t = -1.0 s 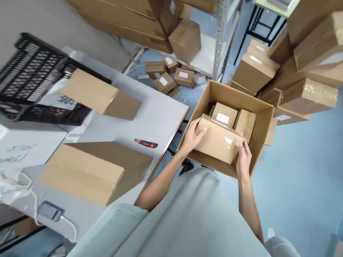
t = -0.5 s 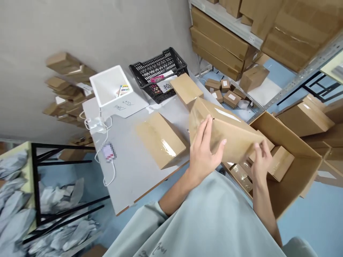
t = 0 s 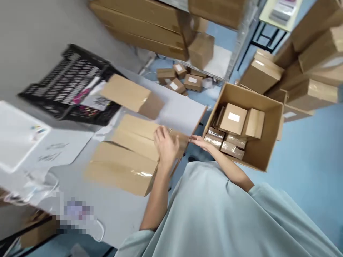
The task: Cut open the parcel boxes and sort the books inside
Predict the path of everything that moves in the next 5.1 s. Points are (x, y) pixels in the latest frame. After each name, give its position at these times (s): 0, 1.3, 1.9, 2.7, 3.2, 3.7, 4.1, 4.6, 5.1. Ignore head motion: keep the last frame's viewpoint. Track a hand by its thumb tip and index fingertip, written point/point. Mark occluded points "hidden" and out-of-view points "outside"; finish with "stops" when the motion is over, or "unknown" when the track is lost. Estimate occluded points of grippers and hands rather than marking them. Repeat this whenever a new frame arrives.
narrow taped cardboard parcel: (147, 137) (155, 141) stops
taped cardboard parcel with white label: (233, 119) (233, 121) (255, 128) (169, 115) (171, 114) stops
cardboard parcel with glossy tape: (255, 124) (255, 124) (255, 124) (255, 124) (255, 124) (254, 120) (262, 126) (53, 191) outside
left hand: (178, 136)/(167, 125) (223, 128)/(219, 125) (243, 129)/(238, 116) (197, 119)/(190, 106) (236, 138)/(234, 131) (244, 134)/(239, 130) (255, 133)/(249, 120) unknown

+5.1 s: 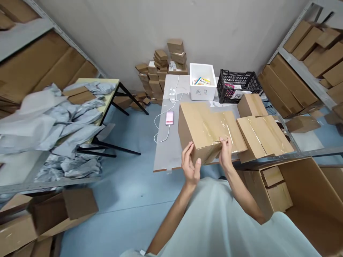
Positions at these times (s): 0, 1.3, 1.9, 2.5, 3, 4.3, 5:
wide taped cardboard parcel: (230, 131) (217, 105) stops
narrow taped cardboard parcel: (254, 137) (254, 137) (254, 137) (253, 126) (238, 101) stops
taped cardboard parcel with white label: (274, 135) (274, 135) (274, 135) (274, 135) (274, 135) (236, 134) (210, 144)
cardboard parcel with glossy tape: (199, 131) (196, 107) stops
left hand: (198, 158)/(193, 145) (191, 118)/(185, 115) (239, 154)/(233, 151) (252, 148)/(241, 140) (240, 117)/(231, 113) (219, 139)/(219, 135) (181, 147)/(182, 146)
right hand: (219, 139)/(220, 138) (216, 116)/(214, 118) (263, 154)/(260, 154) (267, 140)/(265, 144) (244, 116)/(243, 115) (236, 157)/(241, 144) (231, 148)/(238, 141)

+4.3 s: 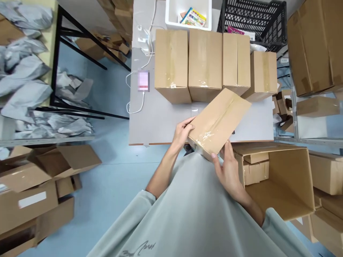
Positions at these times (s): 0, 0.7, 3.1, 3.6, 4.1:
taped cardboard parcel with white label: (219, 123) (191, 125) (184, 122) (181, 128) (183, 127)
left hand: (194, 126)/(198, 119) (152, 126)/(156, 124) (162, 143)/(157, 130) (156, 143)/(154, 137) (155, 140)/(157, 136)
right hand: (208, 156)/(222, 137) (214, 134)/(227, 126) (199, 144)/(206, 132) (202, 139)/(203, 131) (207, 138)/(208, 132)

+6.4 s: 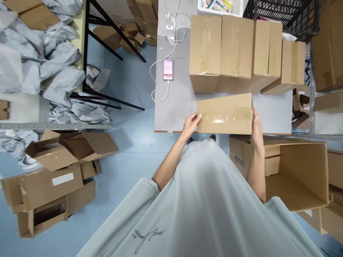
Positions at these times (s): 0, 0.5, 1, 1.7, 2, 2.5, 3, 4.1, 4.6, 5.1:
taped cardboard parcel with white label: (225, 114) (206, 114) (204, 124) (203, 121) (215, 112) (214, 115) (211, 114) (196, 101) (189, 105) (205, 114)
left hand: (202, 114)/(203, 115) (183, 109)/(179, 105) (189, 103)/(191, 101) (197, 98)/(197, 92) (199, 107)/(196, 100) (193, 121)/(191, 121) (190, 124)/(188, 122) (176, 112)/(171, 101) (168, 108)/(165, 103) (186, 110)/(184, 108)
right hand: (255, 118)/(251, 106) (235, 116)/(223, 115) (218, 121)/(218, 126) (221, 135)/(223, 136) (231, 130)/(233, 131) (236, 126)/(233, 128) (231, 128)/(232, 130) (214, 124)/(212, 123) (209, 121)/(210, 117) (226, 124)/(230, 121)

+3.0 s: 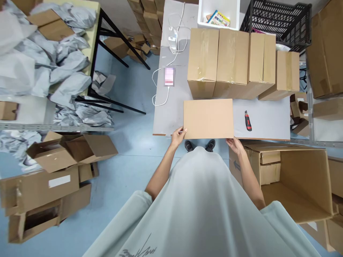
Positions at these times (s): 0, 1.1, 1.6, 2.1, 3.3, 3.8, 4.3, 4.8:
wide taped cardboard parcel: (232, 61) (232, 61) (232, 61) (232, 61) (232, 61) (233, 63) (246, 66) (247, 67)
small taped cardboard parcel: (285, 74) (285, 74) (285, 74) (285, 74) (281, 74) (286, 71) (299, 70) (299, 67)
narrow taped cardboard parcel: (262, 62) (262, 62) (262, 62) (262, 62) (262, 62) (262, 67) (273, 69) (274, 65)
taped cardboard parcel with white label: (208, 119) (192, 106) (186, 110) (202, 118) (209, 113) stops
cardboard parcel with glossy tape: (203, 60) (203, 60) (203, 60) (203, 60) (203, 61) (203, 62) (218, 62) (219, 59)
left hand: (188, 128)/(187, 127) (173, 116)/(169, 106) (166, 112)/(164, 107) (184, 115)/(183, 113) (196, 75)/(193, 73) (200, 75)/(194, 75) (214, 71)/(208, 72) (218, 66)/(211, 67)
right hand: (228, 133)/(230, 135) (210, 128)/(209, 128) (206, 125)/(208, 122) (223, 129)/(228, 126) (285, 90)/(287, 93) (262, 84)/(264, 80) (276, 84)/(277, 82) (279, 78)/(280, 78)

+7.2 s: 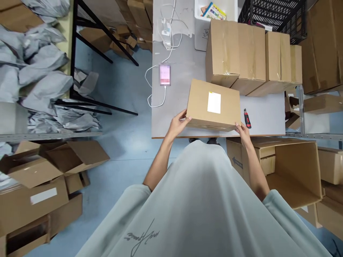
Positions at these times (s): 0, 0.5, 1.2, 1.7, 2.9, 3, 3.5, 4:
taped cardboard parcel with white label: (214, 105) (219, 107) (214, 117) (222, 119) (225, 118) (225, 118) (224, 116) (221, 116)
red and black utility knife: (247, 119) (247, 119) (245, 114) (257, 110) (213, 120) (213, 120) (212, 117) (246, 114)
left hand: (191, 118)/(187, 109) (199, 129)/(198, 119) (199, 131)/(197, 129) (192, 117)/(187, 108) (204, 127)/(202, 110) (204, 127)/(202, 110) (203, 126)/(201, 109) (202, 123)/(199, 108)
right hand: (236, 123)/(234, 120) (239, 124)/(236, 122) (244, 119)/(245, 117) (255, 111)/(253, 111) (213, 120)/(211, 117) (212, 120)/(211, 117) (212, 116)/(215, 118) (247, 112)/(246, 115)

